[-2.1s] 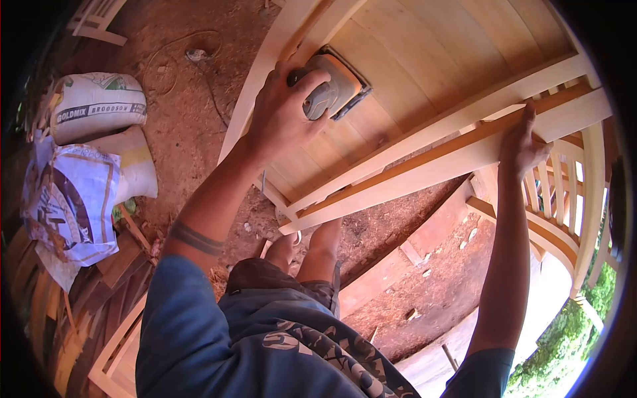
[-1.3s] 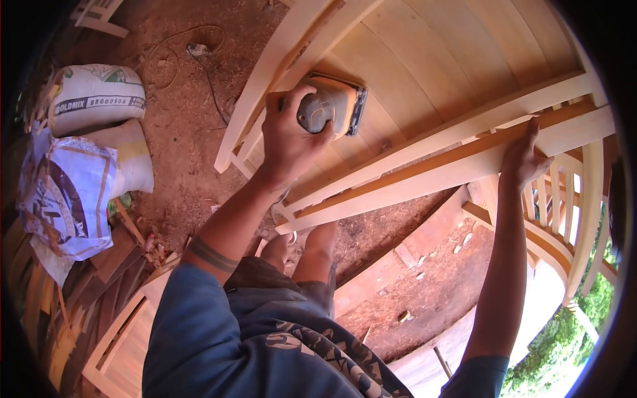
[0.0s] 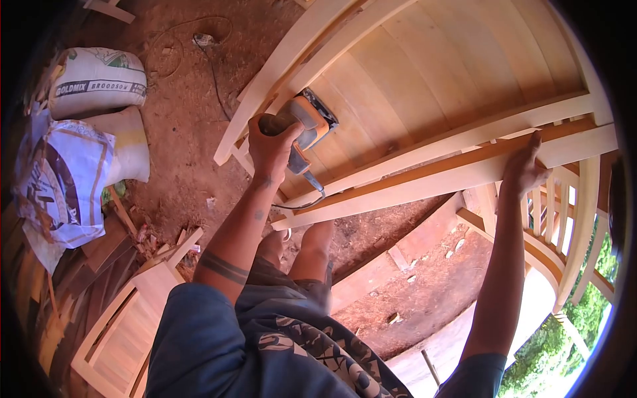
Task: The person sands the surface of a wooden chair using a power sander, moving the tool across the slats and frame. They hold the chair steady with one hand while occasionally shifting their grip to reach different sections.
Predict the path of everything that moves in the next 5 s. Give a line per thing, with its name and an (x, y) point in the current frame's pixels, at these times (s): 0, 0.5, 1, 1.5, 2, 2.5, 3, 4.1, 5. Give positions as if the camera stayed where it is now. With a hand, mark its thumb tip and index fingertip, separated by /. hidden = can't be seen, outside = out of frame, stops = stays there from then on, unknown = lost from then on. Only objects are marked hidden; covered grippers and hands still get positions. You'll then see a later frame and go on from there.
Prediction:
orange and grey power sander: (303, 125) (334, 134) (336, 117) (326, 115) (328, 119) (345, 132) (353, 141) (355, 147) (340, 154)
left hand: (301, 121)/(274, 115) (331, 155)/(326, 126) (324, 141)/(325, 114) (317, 134)/(318, 107) (316, 139)/(322, 112) (332, 155)/(341, 126) (340, 167)/(352, 140) (345, 173)/(354, 150) (334, 182)/(342, 159)

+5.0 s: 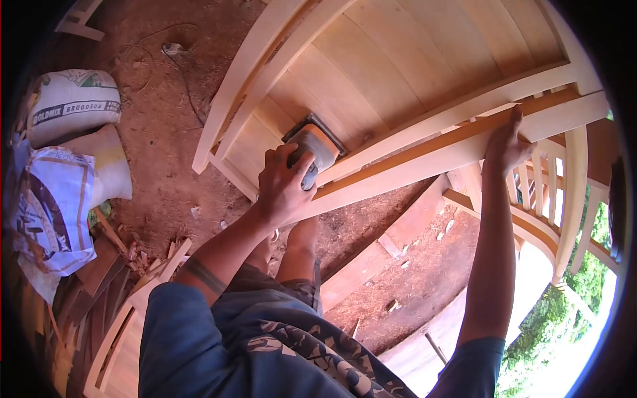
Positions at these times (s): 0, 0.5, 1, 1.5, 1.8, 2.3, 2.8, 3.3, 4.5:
orange and grey power sander: (313, 149) (303, 156) (308, 155) (303, 157) (319, 144) (321, 127) (310, 119) (311, 117) (317, 128)
left hand: (310, 178)/(314, 154) (302, 187)/(306, 162) (303, 183)/(309, 158) (301, 184)/(304, 161) (316, 177)/(317, 153) (315, 154)/(313, 128) (305, 141)/(300, 117) (302, 139)/(295, 108) (316, 146)/(305, 111)
right hand: (516, 100)/(525, 119) (513, 100)/(524, 122) (515, 100)/(524, 121) (515, 100)/(525, 122) (517, 101)/(525, 119) (514, 101)/(524, 124) (513, 100)/(520, 122) (513, 101)/(526, 127) (403, 150)/(415, 117)

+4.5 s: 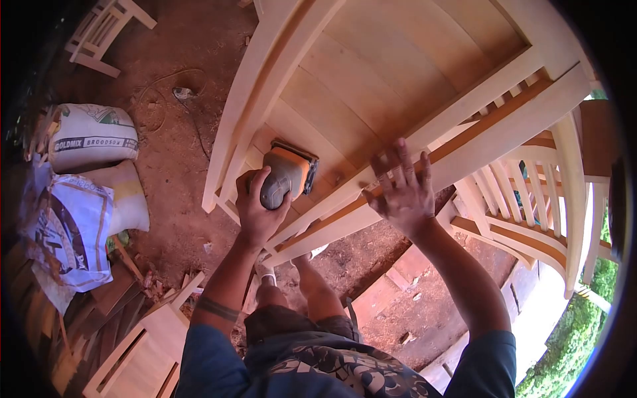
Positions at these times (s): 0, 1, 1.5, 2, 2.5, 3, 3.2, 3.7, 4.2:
orange and grey power sander: (286, 174) (275, 196) (282, 195) (282, 189) (288, 181) (285, 186) (290, 190) (283, 182) (258, 169)
left hand: (288, 190)/(270, 161) (278, 212)/(270, 195) (284, 212)/(279, 194) (284, 208)/(278, 190) (288, 199)/(281, 177) (281, 202)/(275, 180) (283, 205)/(278, 184) (279, 199)/(276, 180) (256, 187)/(251, 165)
right hand: (367, 187)/(376, 153) (344, 192)/(366, 157) (346, 192)/(364, 155) (345, 190)/(362, 153) (346, 191)/(364, 154) (348, 191)/(364, 155) (349, 195)/(363, 164) (347, 190)/(364, 159) (345, 189)/(367, 157)

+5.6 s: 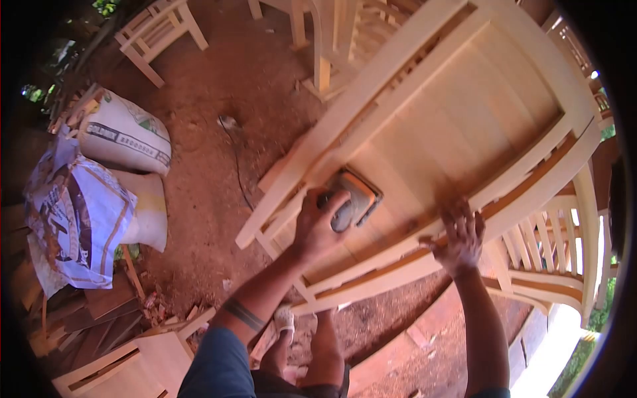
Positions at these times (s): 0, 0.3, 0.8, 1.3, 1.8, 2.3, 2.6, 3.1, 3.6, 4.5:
orange and grey power sander: (349, 201) (352, 203) (355, 206) (342, 212) (340, 213) (344, 205) (339, 210) (342, 207) (336, 212) (356, 233)
left hand: (346, 219)/(345, 192) (353, 220)/(346, 192) (352, 221)/(343, 192) (340, 225)/(330, 197) (338, 225)/(332, 197) (337, 220)/(339, 192) (334, 225)/(337, 198) (334, 221)/(339, 195) (329, 228)/(333, 204) (347, 258)/(361, 239)

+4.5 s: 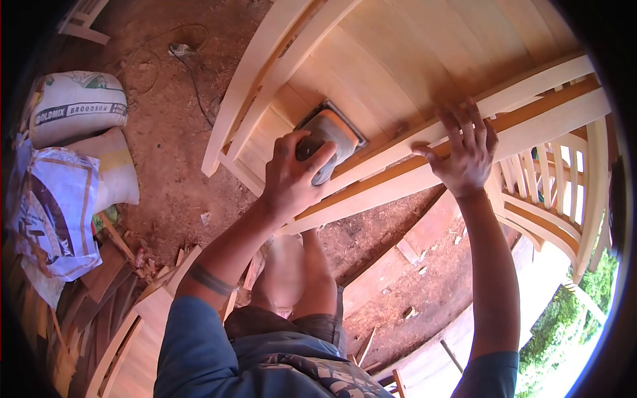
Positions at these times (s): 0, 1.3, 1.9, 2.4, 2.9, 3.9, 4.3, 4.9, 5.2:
orange and grey power sander: (329, 139) (320, 156) (322, 154) (317, 159) (322, 158) (322, 151) (305, 162) (312, 148) (303, 148)
left hand: (322, 172)/(335, 146) (314, 187)/(326, 166) (317, 188)/(332, 169) (312, 191)/(325, 172) (317, 190)/(332, 169) (317, 179)/(325, 159) (307, 182)/(305, 162) (310, 174)/(315, 151) (299, 178)/(301, 155)

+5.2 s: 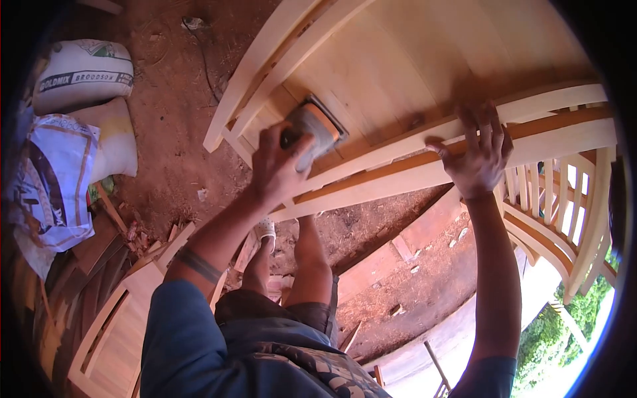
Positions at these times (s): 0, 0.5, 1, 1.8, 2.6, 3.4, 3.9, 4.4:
orange and grey power sander: (314, 129) (331, 136) (331, 131) (314, 132) (314, 109) (315, 122) (321, 123) (318, 117)
left hand: (305, 159)/(311, 136) (322, 170)/(335, 151) (324, 166)/(338, 148) (315, 164)/(323, 146) (307, 135)/(308, 109) (313, 152)/(318, 132) (318, 154)/(325, 131) (319, 146)/(321, 123)

